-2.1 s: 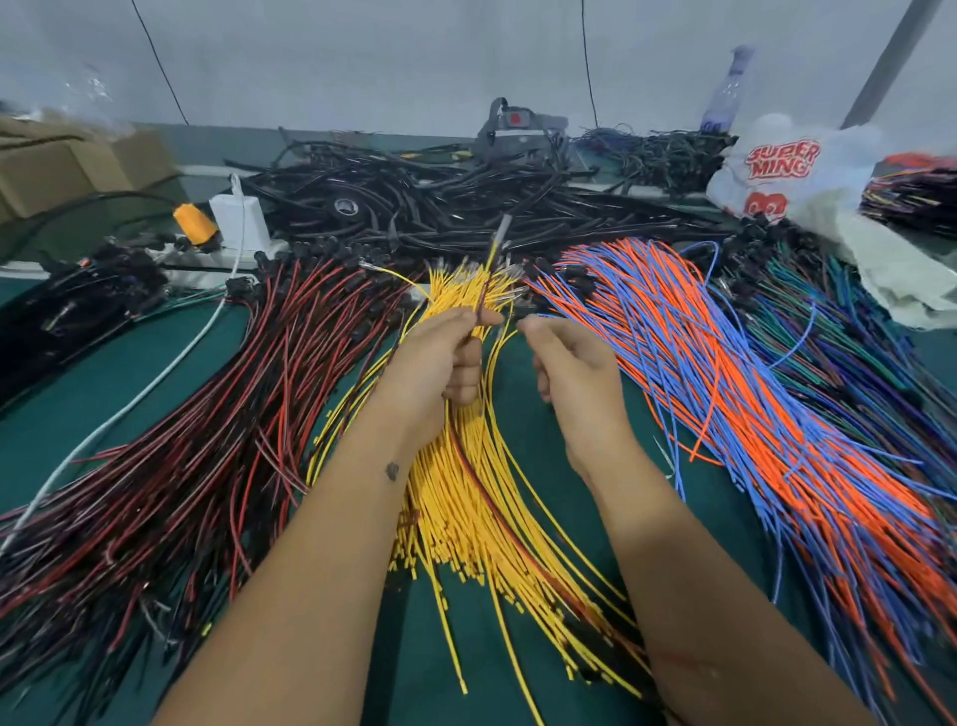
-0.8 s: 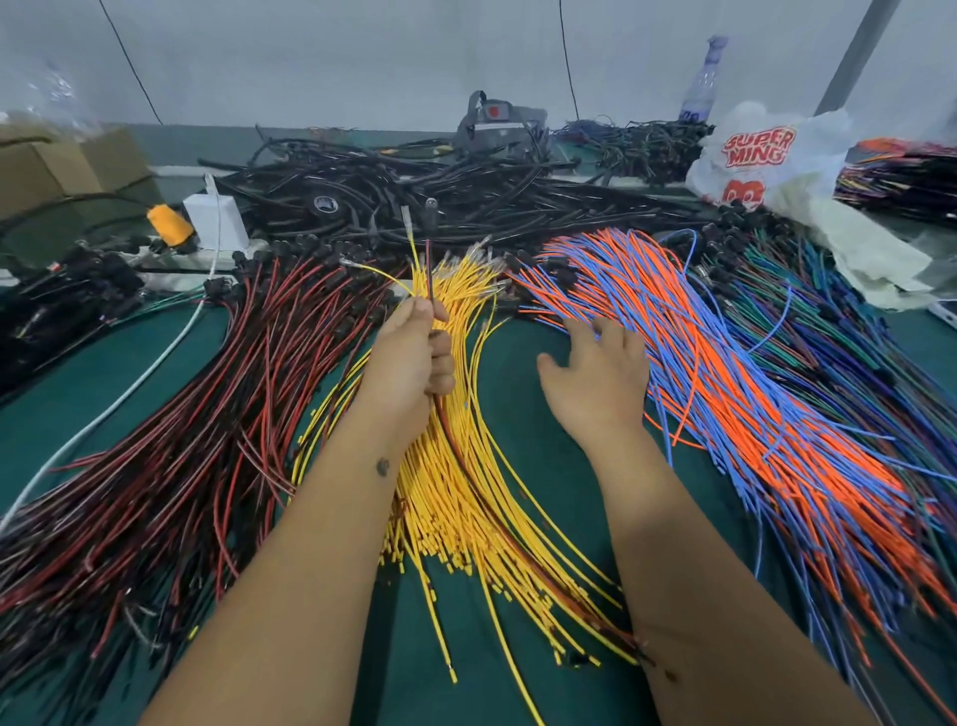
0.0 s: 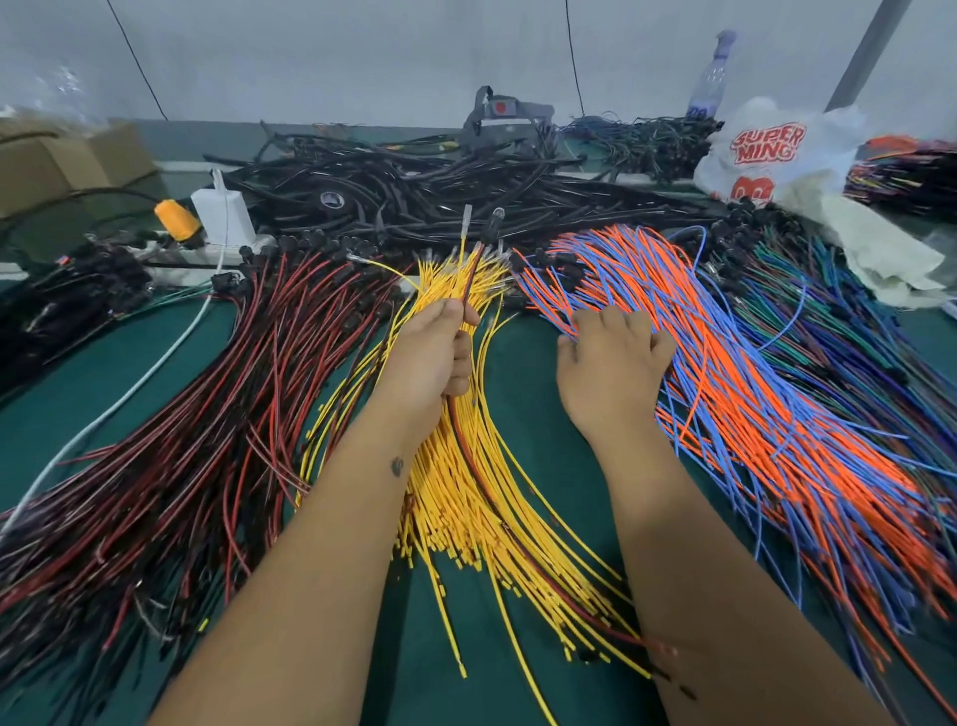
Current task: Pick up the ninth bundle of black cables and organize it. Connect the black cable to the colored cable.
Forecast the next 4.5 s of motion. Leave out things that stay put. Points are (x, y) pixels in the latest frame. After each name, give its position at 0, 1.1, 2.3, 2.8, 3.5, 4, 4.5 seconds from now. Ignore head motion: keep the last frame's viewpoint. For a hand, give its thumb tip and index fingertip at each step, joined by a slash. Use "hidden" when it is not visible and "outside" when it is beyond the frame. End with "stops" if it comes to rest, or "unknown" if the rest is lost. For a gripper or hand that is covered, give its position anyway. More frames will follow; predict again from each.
multicolored wire bundle: (453, 419) (449, 419) (311, 277) (588, 396) (615, 417) stops
green and blue cable with black connectors: hidden hidden hidden hidden (844, 319) (855, 308) outside
left hand: (456, 304)/(473, 325) (471, 310)/(484, 327) (381, 122)/(390, 148) (591, 281)/(612, 294) (611, 309)/(638, 338) stops
right hand: (569, 330)/(581, 316) (502, 306)/(495, 335) (510, 350)/(476, 311) (757, 366)/(720, 301) (851, 290)/(838, 301) (839, 322)/(840, 330) outside

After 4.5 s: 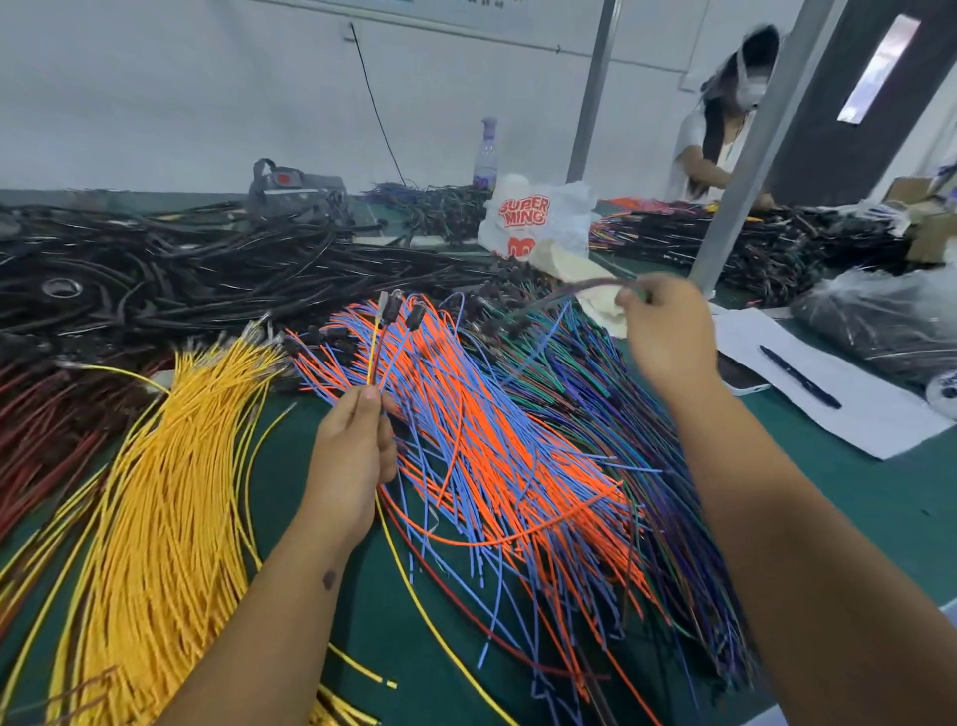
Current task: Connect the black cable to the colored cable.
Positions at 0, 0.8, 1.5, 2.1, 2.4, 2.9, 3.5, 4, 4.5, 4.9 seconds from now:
green and blue cable with black connectors: (628, 289) (565, 384) (630, 252) (574, 365) (638, 272) (758, 83) (525, 374) (570, 325) (552, 343) (636, 156)
left hand: (368, 387)/(391, 411) (367, 388)/(390, 413) (360, 391)/(386, 413) (363, 390)/(389, 414) (363, 391)/(385, 415) (362, 390)/(389, 414) (329, 391)/(353, 411) (327, 389)/(352, 408) (336, 395)/(352, 411) (336, 393)/(356, 412)
right hand: (627, 286)/(620, 294) (547, 378)/(559, 393) (627, 249)/(610, 246) (569, 363)/(575, 364) (642, 279)/(643, 291) (712, 119)/(707, 163) (509, 381)/(537, 398) (556, 303)/(544, 314) (534, 354)/(555, 365) (646, 149)/(629, 166)

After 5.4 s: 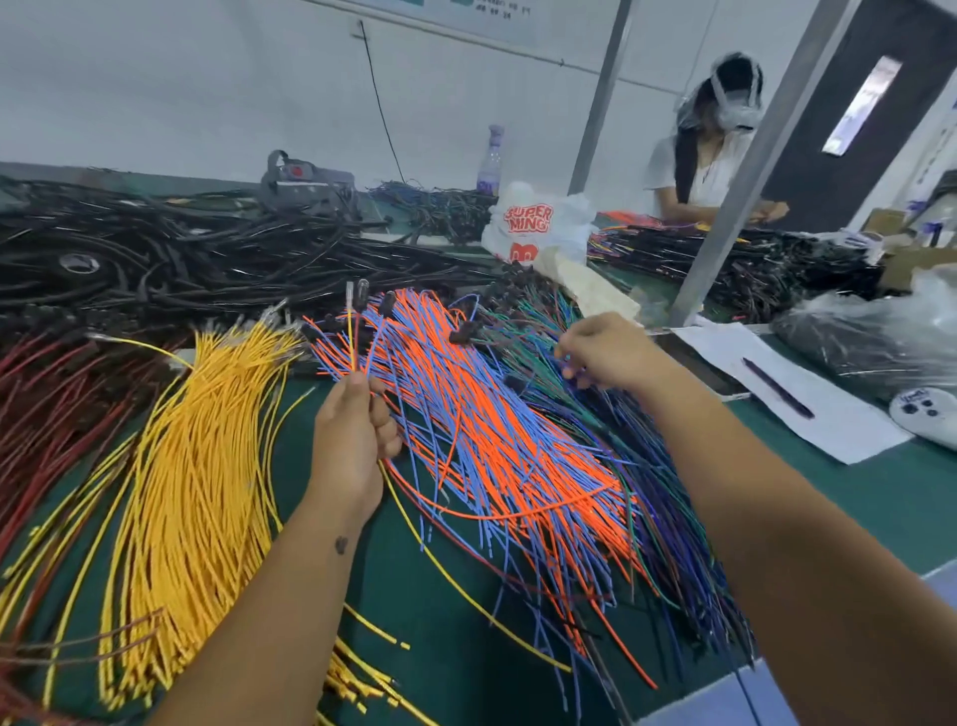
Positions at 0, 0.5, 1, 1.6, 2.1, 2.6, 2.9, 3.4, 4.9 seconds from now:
multicolored wire bundle: (387, 476) (389, 478) (268, 475) (196, 524) (176, 534) (156, 540) (224, 499) (228, 497) (294, 382)
green and blue cable with black connectors: (568, 356) (583, 282) (506, 427) (437, 339) (332, 471) (271, 492) (233, 473) (230, 472) hidden
left hand: (357, 375)/(378, 392) (358, 373)/(381, 393) (253, 339)/(270, 360) (185, 386)/(205, 409) (183, 393)/(195, 414) (155, 394)/(166, 408) (220, 370)/(241, 384) (239, 376)/(267, 385) (284, 387)/(276, 422)
right hand: (563, 344)/(560, 362) (567, 282)/(551, 295) (483, 296)/(472, 286) (422, 338)/(445, 354) (328, 383)/(310, 380) (265, 400)/(253, 406) (249, 389)/(254, 390) (269, 371)/(272, 375) (373, 290)/(392, 312)

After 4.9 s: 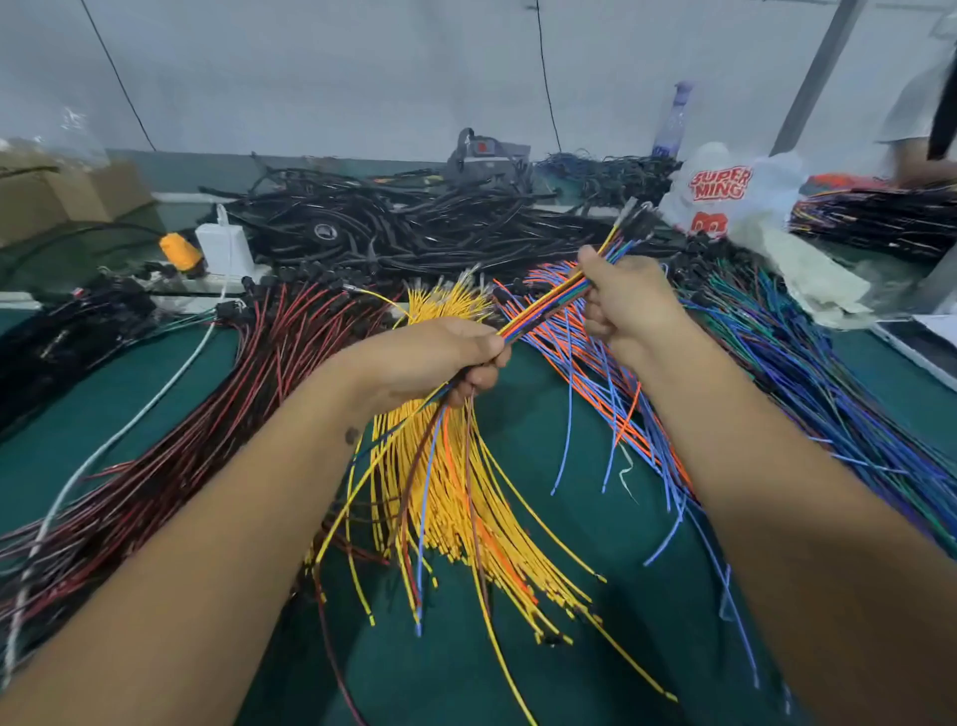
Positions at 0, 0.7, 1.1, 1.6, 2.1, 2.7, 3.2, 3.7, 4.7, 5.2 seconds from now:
multicolored wire bundle: (508, 332) (567, 306) (637, 315) (634, 344) (633, 340) (615, 335) (593, 344) (582, 349) (613, 331) (632, 332)
left hand: (505, 335)/(501, 362) (440, 357)/(431, 386) (470, 347)/(463, 359) (455, 352)/(475, 348) (462, 346)/(477, 354) (462, 338)/(465, 338) (374, 397)/(395, 350) (373, 287)/(447, 283) (456, 344)/(458, 332) (467, 313)/(476, 313)
right hand: (579, 252)/(599, 274) (689, 232)/(698, 256) (531, 297)/(526, 316) (499, 329)/(494, 352) (482, 335)/(480, 343) (477, 332)/(468, 341) (458, 345)/(449, 350) (440, 355)/(433, 354) (476, 334)/(470, 334) (492, 343)/(491, 342)

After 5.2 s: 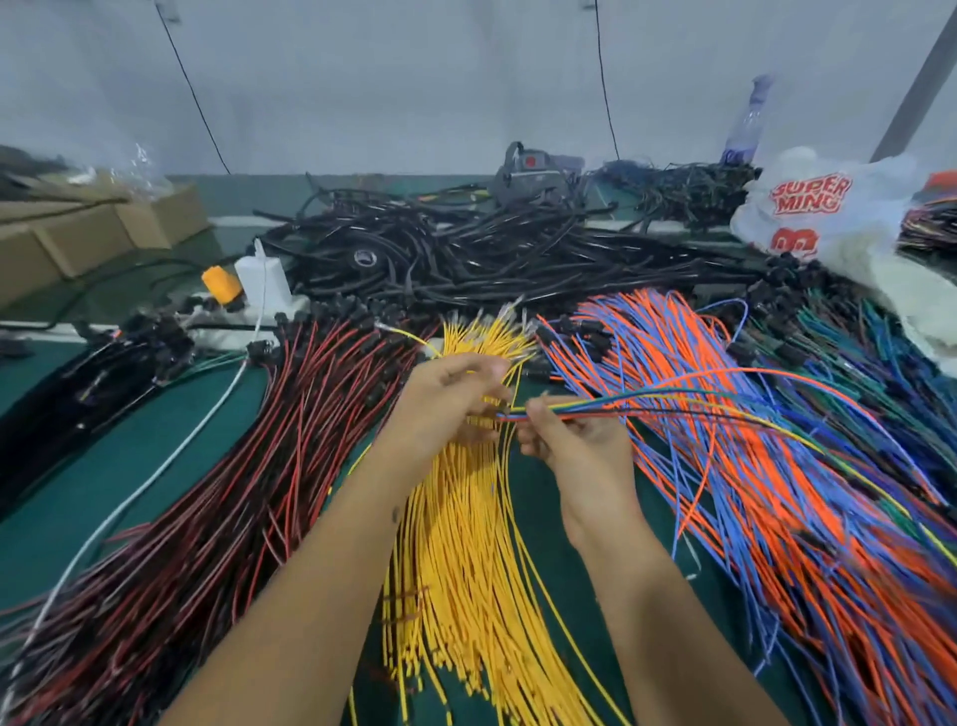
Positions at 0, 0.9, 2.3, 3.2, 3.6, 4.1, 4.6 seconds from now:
black cable sleeve: hidden (463, 273) (350, 441) (363, 436) (354, 437) (363, 438) (365, 429)
left hand: (502, 368)/(513, 368) (446, 262)/(462, 264) (496, 385)/(498, 378) (518, 407)/(525, 413) (512, 404)/(523, 400) (507, 407)/(519, 379) (514, 407)/(511, 389)
right hand: (530, 403)/(529, 405) (519, 403)/(518, 407) (552, 383)/(546, 388) (544, 384)/(537, 392) (542, 386)/(535, 394) (545, 386)/(537, 394) (525, 395)/(523, 396)

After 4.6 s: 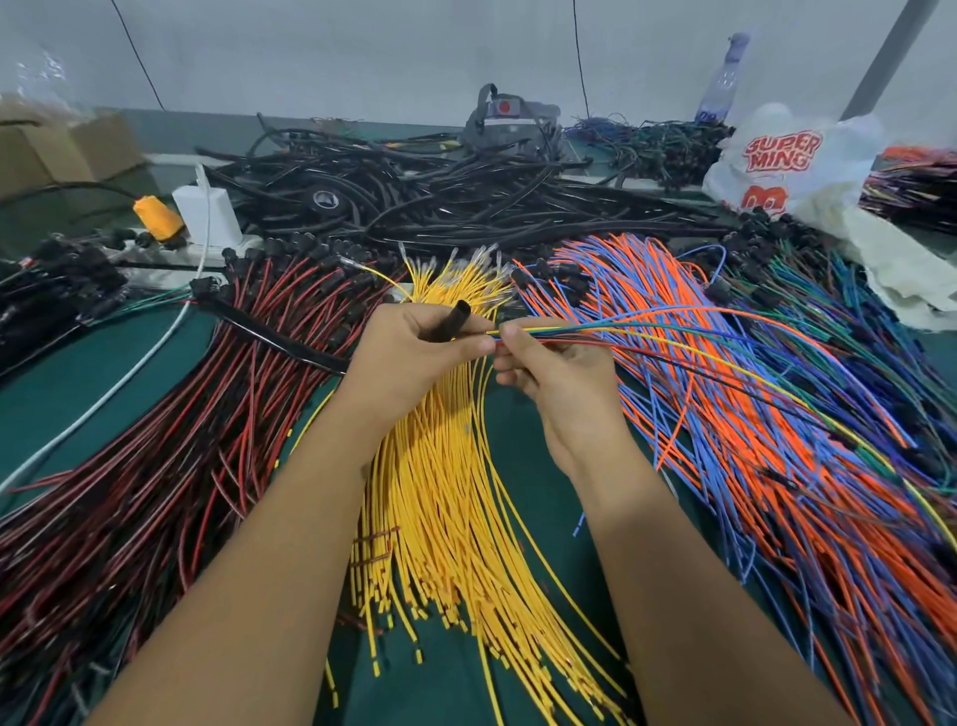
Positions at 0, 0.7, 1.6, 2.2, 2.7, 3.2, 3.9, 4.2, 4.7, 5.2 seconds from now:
multicolored wire bundle: (695, 334) (694, 332) (699, 341) (702, 339) (698, 347) (693, 341) (703, 359) (669, 367) (673, 372) (662, 372)
black cable sleeve: (329, 362) (331, 365) (305, 357) (317, 380) (314, 371) (331, 374) (337, 379) (339, 377) (327, 377) (322, 373)
left hand: (492, 341)/(490, 321) (498, 340)/(499, 330) (483, 350)/(499, 319) (494, 345)/(507, 323) (497, 351)/(503, 335) (510, 359)/(515, 349) (512, 359)/(511, 339) (512, 370)/(499, 372) (496, 347)/(458, 370) (485, 350)/(452, 369)
right hand: (504, 328)/(501, 329) (514, 332)/(513, 330) (508, 337)/(501, 336) (510, 332)/(509, 332) (540, 313)/(511, 336) (542, 313)/(515, 328) (603, 299)/(577, 335) (535, 313)/(519, 335) (598, 294)/(582, 329) (590, 298)/(521, 312)

